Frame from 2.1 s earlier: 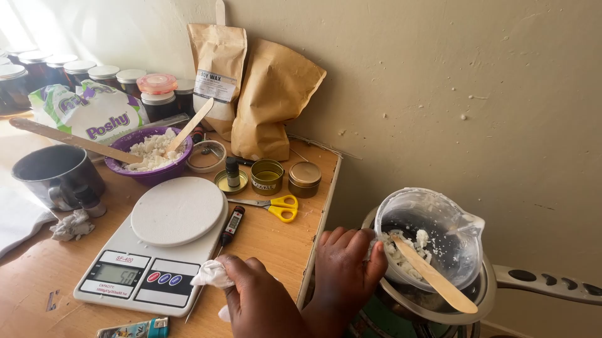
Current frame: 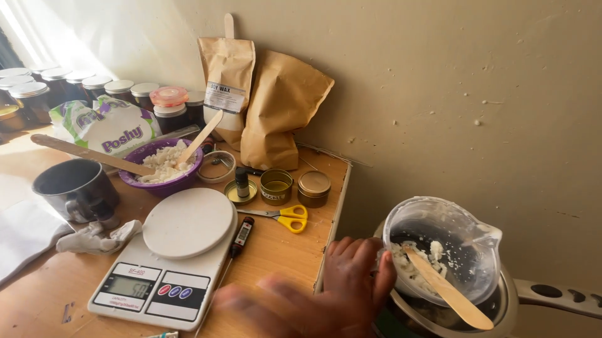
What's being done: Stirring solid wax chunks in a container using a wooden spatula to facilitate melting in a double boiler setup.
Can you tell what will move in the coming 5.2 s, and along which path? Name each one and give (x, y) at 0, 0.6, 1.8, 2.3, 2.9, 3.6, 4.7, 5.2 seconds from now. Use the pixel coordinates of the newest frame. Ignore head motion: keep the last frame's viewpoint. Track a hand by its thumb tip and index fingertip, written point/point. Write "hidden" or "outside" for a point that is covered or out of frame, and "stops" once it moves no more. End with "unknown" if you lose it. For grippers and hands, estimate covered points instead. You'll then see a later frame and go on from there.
flat wooden spatula: (447, 287) (450, 282) (480, 250) (509, 270) (485, 276) (523, 267) (505, 275) (496, 277)
clear plastic measuring jug: (441, 250) (440, 251) (467, 261) (475, 265) (476, 265) (475, 264) (474, 265) (475, 270)
left hand: (380, 281)/(366, 261) (385, 255)/(382, 257) (423, 269)/(410, 265) (432, 276)/(416, 271) (430, 276)/(415, 270) (428, 277)/(413, 272) (432, 279)/(413, 277) (434, 280)/(417, 277)

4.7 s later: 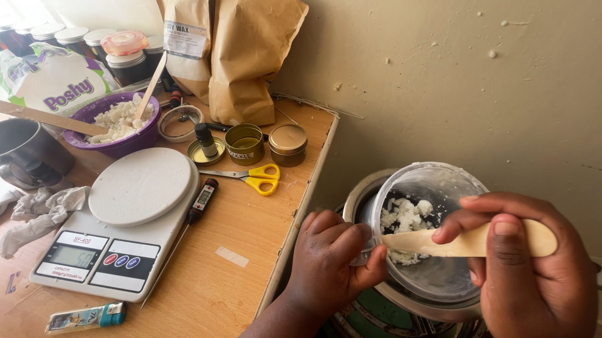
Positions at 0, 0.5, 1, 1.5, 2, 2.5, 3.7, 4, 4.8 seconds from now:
flat wooden spatula: (469, 241) (461, 243) (473, 247) (462, 229) (509, 226) (450, 226) (422, 246) (463, 230) (437, 254)
right hand: (503, 219)/(469, 205) (486, 219)/(453, 207) (478, 247)/(456, 231) (493, 254)/(473, 246) (600, 231)/(563, 225) (453, 228)/(431, 208) (421, 240)/(400, 228) (508, 203)/(463, 197) (447, 232)/(427, 229)

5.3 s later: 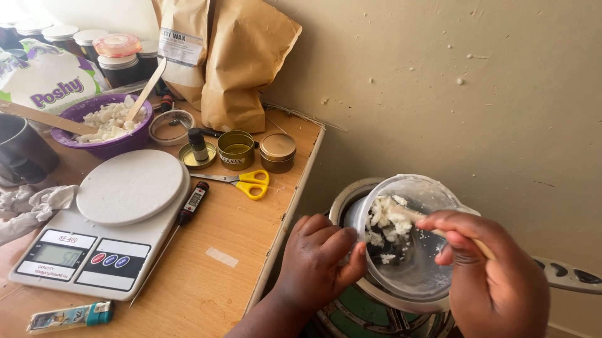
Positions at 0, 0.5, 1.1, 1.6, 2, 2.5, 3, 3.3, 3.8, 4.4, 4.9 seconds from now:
flat wooden spatula: (444, 231) (445, 222) (428, 252) (446, 232) (437, 229) (443, 239) (456, 234) (442, 220) (426, 249) (482, 239) (426, 230)
left hand: (364, 243)/(353, 247) (365, 244)/(351, 247) (365, 242)/(350, 243) (364, 243)/(352, 245) (367, 245)/(353, 244) (363, 240)/(349, 245) (361, 237)/(341, 249) (360, 238)/(345, 248) (362, 240)/(350, 241) (362, 240)/(348, 243) (364, 240)/(347, 247)
right hand: (460, 228)/(442, 230) (478, 214)/(454, 213) (440, 235)/(419, 249) (461, 226)/(437, 222) (478, 216)/(456, 214) (449, 229)/(432, 228) (498, 220)/(473, 223) (479, 217)/(456, 212) (450, 227)/(427, 231) (512, 227)/(489, 225) (461, 219)/(440, 218)

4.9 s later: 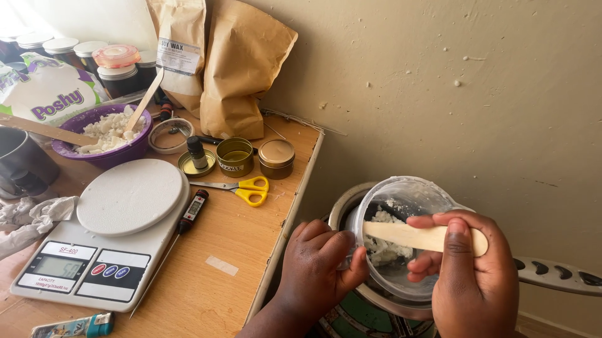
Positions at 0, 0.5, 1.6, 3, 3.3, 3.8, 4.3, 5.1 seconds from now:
flat wooden spatula: (425, 237) (437, 253) (425, 256) (450, 236) (429, 242) (462, 243) (441, 249) (430, 241)
right hand: (459, 224)/(439, 224) (448, 260)/(429, 248) (447, 232)/(425, 240) (483, 224)/(464, 222) (463, 228)/(442, 230) (494, 231)/(473, 234) (478, 229)/(457, 236) (453, 253)/(430, 249)

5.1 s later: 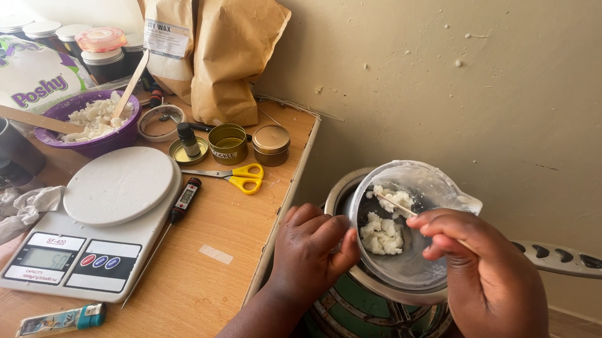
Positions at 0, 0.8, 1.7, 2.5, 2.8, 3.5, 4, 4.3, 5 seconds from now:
flat wooden spatula: (429, 224) (448, 239) (431, 266) (415, 247) (408, 242) (415, 248) (446, 235) (468, 246) (426, 227)
left hand: (355, 229)/(347, 232) (355, 231)/(345, 233) (352, 225)/(337, 241) (352, 230)/(329, 257) stops
right hand: (453, 236)/(429, 233) (459, 236)/(438, 237) (442, 249)/(420, 234) (424, 242)/(407, 212) (411, 240)/(395, 211) (430, 240)/(415, 224) (464, 251)/(437, 239) (484, 245)/(459, 241) (455, 223)/(436, 217)

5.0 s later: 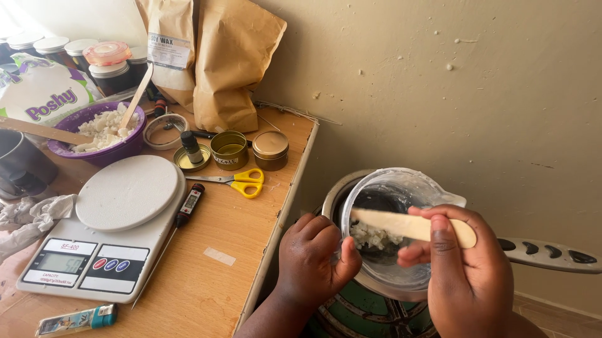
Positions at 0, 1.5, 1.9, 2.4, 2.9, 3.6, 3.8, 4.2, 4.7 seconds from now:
flat wooden spatula: (414, 226) (418, 238) (429, 243) (446, 227) (416, 244) (427, 230) (437, 235) (459, 243) (423, 243)
right hand: (441, 222)/(424, 216) (428, 247)/(408, 236) (444, 252)/(426, 241) (473, 222)/(463, 216) (432, 229)/(417, 227) (455, 222)/(438, 219) (466, 216)/(448, 216) (490, 226)/(473, 229) (443, 226)/(425, 227)

